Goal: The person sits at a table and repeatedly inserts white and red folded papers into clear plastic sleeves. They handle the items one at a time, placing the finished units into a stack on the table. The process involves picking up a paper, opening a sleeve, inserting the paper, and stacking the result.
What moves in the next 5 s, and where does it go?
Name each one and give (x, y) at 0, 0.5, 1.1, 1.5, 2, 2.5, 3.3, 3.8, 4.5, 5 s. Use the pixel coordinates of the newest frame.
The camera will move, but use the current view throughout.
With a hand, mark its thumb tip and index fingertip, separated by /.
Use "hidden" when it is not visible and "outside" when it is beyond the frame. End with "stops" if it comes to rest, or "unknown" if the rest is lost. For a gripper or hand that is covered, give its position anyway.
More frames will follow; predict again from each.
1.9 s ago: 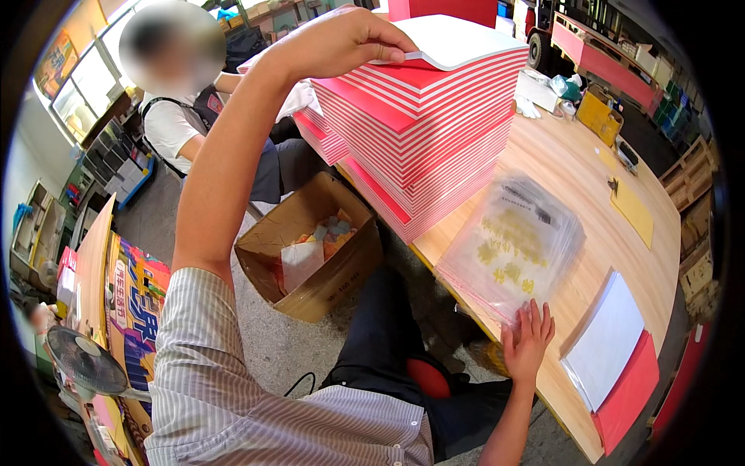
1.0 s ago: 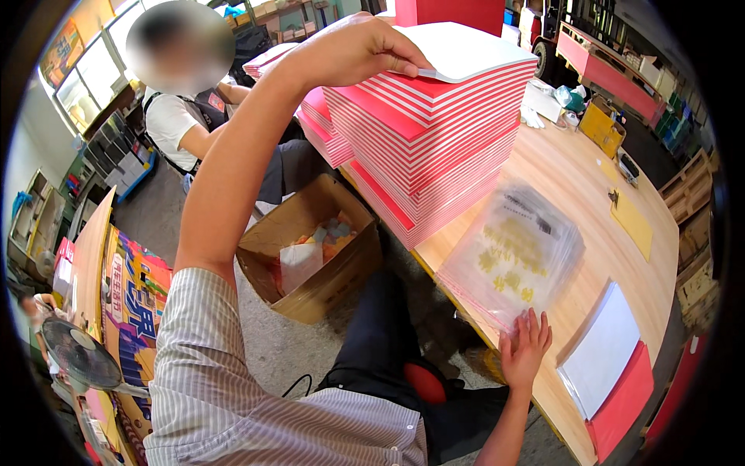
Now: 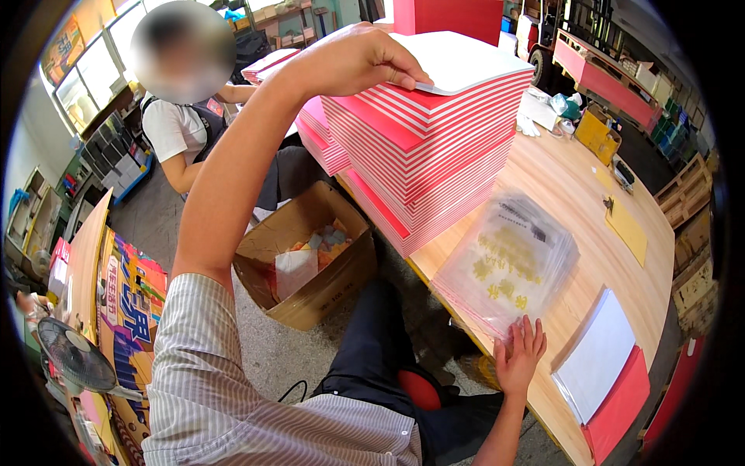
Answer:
bunch of white paper sheets: (461, 59) (457, 61) (468, 80) (467, 81) (454, 65) (450, 57) (443, 58) (444, 59) (446, 61) (439, 55)

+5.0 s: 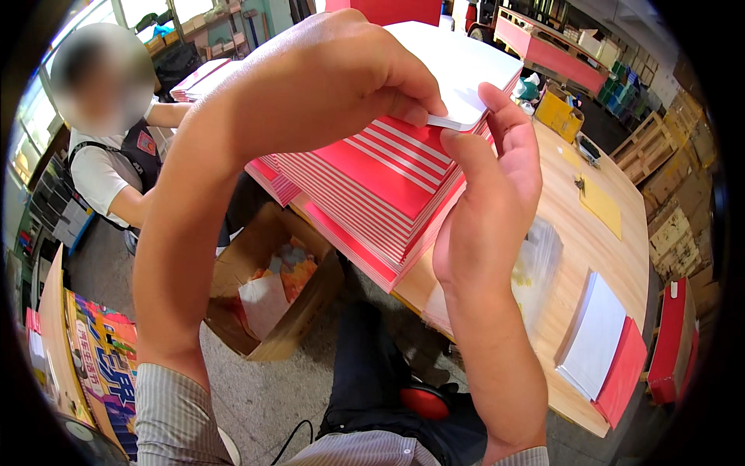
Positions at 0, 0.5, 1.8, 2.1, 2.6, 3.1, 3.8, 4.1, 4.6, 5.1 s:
bunch of white paper sheets: (448, 64) (441, 55) outside (589, 85) (579, 314) (528, 311) (565, 324) (554, 385) (524, 421) (513, 424)
clear plastic sleeve: (532, 270) (532, 270) (532, 270) (532, 270) (532, 270) (532, 270) (532, 270) (532, 270) (514, 297) (507, 295)
left hand: (398, 103)/(428, 100) (402, 113)/(424, 98) outside outside (533, 277)/(532, 263) (482, 276)/(486, 258) (547, 278)/(545, 253) (476, 348)/(486, 326) (468, 354)/(472, 346) (474, 341)/(483, 331)
right hand: (454, 126)/(482, 88) (441, 119)/(472, 95) (557, 296)/(597, 255) (669, 351)/(678, 271) (605, 354)/(614, 330) (554, 349)/(559, 335) (582, 371)/(592, 356) (551, 435)/(549, 420) (525, 464)/(526, 448) (521, 465)/(529, 452)

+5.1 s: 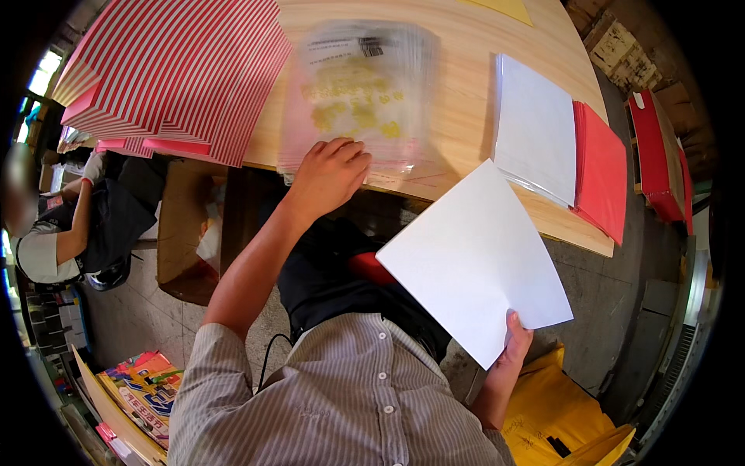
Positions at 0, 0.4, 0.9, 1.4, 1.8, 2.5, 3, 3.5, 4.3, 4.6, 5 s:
bunch of white paper sheets: (480, 259) (436, 272) (441, 261) (451, 255) (450, 250) stops
clear plastic sleeve: (359, 103) (358, 106) (366, 120) (369, 125) (370, 122) (368, 118) (365, 114) (371, 116) (369, 122) (357, 123) (354, 124)
left hand: (361, 172)/(365, 157) (359, 166)/(358, 160) (371, 184)/(376, 180) (373, 201)/(382, 192) (354, 201)/(367, 186) (347, 194)/(356, 185) (348, 196)/(349, 190) (342, 190)/(339, 184) (342, 194)/(353, 203) (345, 196)/(357, 203) (358, 210)/(368, 204)
right hand: (511, 312)/(518, 291) (488, 313)/(495, 288) (488, 307)/(497, 286) (484, 306)/(494, 288) (482, 303)/(491, 287) (475, 302)/(486, 287) (476, 302)/(484, 287) (480, 300)/(486, 285) stops

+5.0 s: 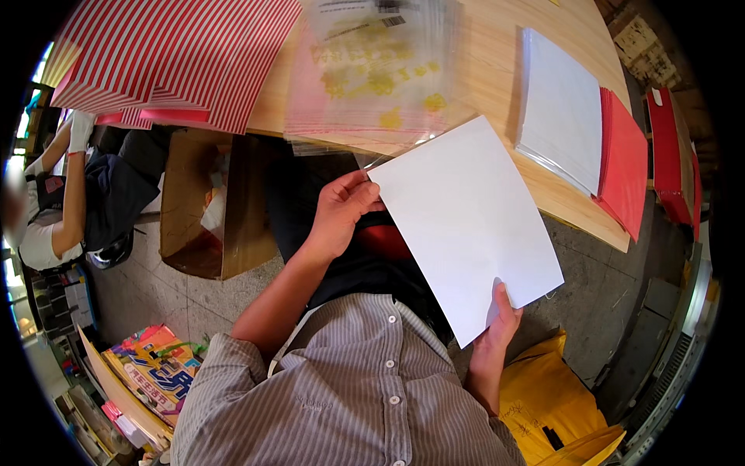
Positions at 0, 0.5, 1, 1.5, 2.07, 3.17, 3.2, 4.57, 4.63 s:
bunch of white paper sheets: (468, 225) (469, 224) (461, 220) (459, 218) (452, 223) (457, 207) (455, 204) (446, 111) (445, 109)
clear plastic sleeve: (382, 79) (380, 79) (384, 76) (380, 80) (370, 85) (376, 84) (375, 80) (445, 116) (445, 114)
left hand: (372, 181)/(383, 176) (375, 184)/(387, 174) (385, 183)/(388, 174) (401, 190)/(406, 179) (433, 182)/(440, 171) (400, 217)/(410, 208) (398, 216)/(409, 207) (434, 213)/(442, 216) (429, 206)/(438, 212)
right hand: (500, 284)/(505, 268) (499, 282)/(507, 266) (491, 279)/(499, 264) (489, 276)/(494, 262) (485, 284)/(493, 267) (475, 268)/(475, 253) (474, 264)/(473, 249) (469, 180)/(467, 168) (464, 173)/(463, 161)

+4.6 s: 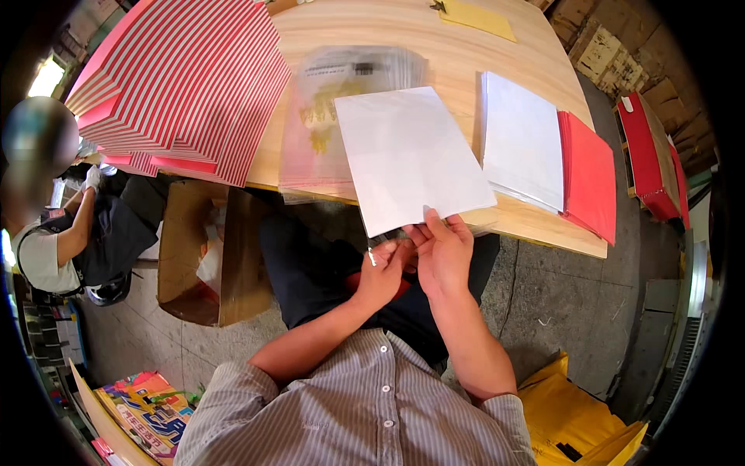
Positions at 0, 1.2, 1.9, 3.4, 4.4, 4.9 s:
bunch of white paper sheets: (412, 157) (397, 157) (402, 151) (397, 160) (402, 156) (396, 161)
clear plastic sleeve: (412, 162) (398, 164) (403, 156) (398, 168) (403, 160) (396, 168)
left hand: (406, 243)/(415, 248) (457, 232)/(463, 221) (469, 240)/(472, 231) (419, 281)/(423, 278) (174, 280)/(165, 276) (213, 278)/(204, 254)
right hand: (432, 210)/(430, 200) (470, 231)/(464, 225) (488, 223)/(478, 214) (475, 214)/(468, 221) (487, 216)/(479, 218) (487, 217)/(478, 223)

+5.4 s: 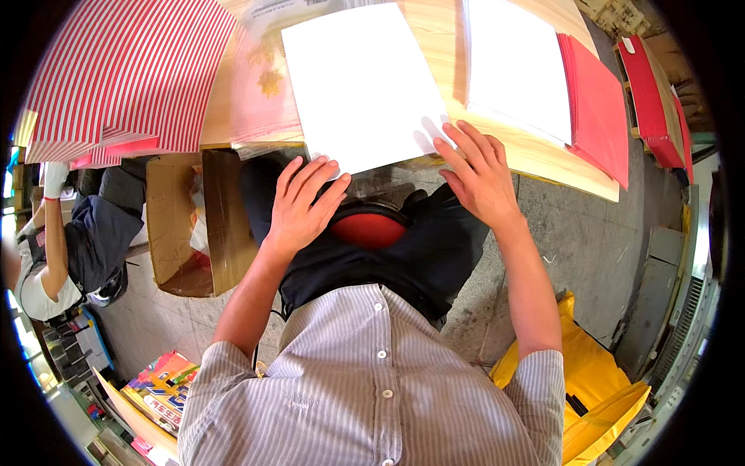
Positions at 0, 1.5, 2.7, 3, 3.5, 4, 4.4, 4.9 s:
bunch of white paper sheets: (363, 89) (367, 88) (498, 29) (519, 56) stops
clear plastic sleeve: (364, 93) (367, 88) (498, 29) (519, 56) stops
bunch of red paper sheets: (77, 44) (77, 44) (77, 44) (77, 44) (77, 44) (77, 44) outside outside
left hand: (337, 194)/(342, 177) (311, 164)/(324, 170) (441, 79)/(440, 64) (474, 78)/(470, 71) (482, 109)/(472, 101) (106, 84)/(79, 59) unknown
right hand: (451, 171)/(439, 142) (412, 169)/(410, 143) (521, 101)/(511, 101) (543, 106)/(531, 109) (558, 149)/(553, 138) (440, 129)/(440, 98) (348, 133)/(339, 106) (353, 133)/(347, 104)

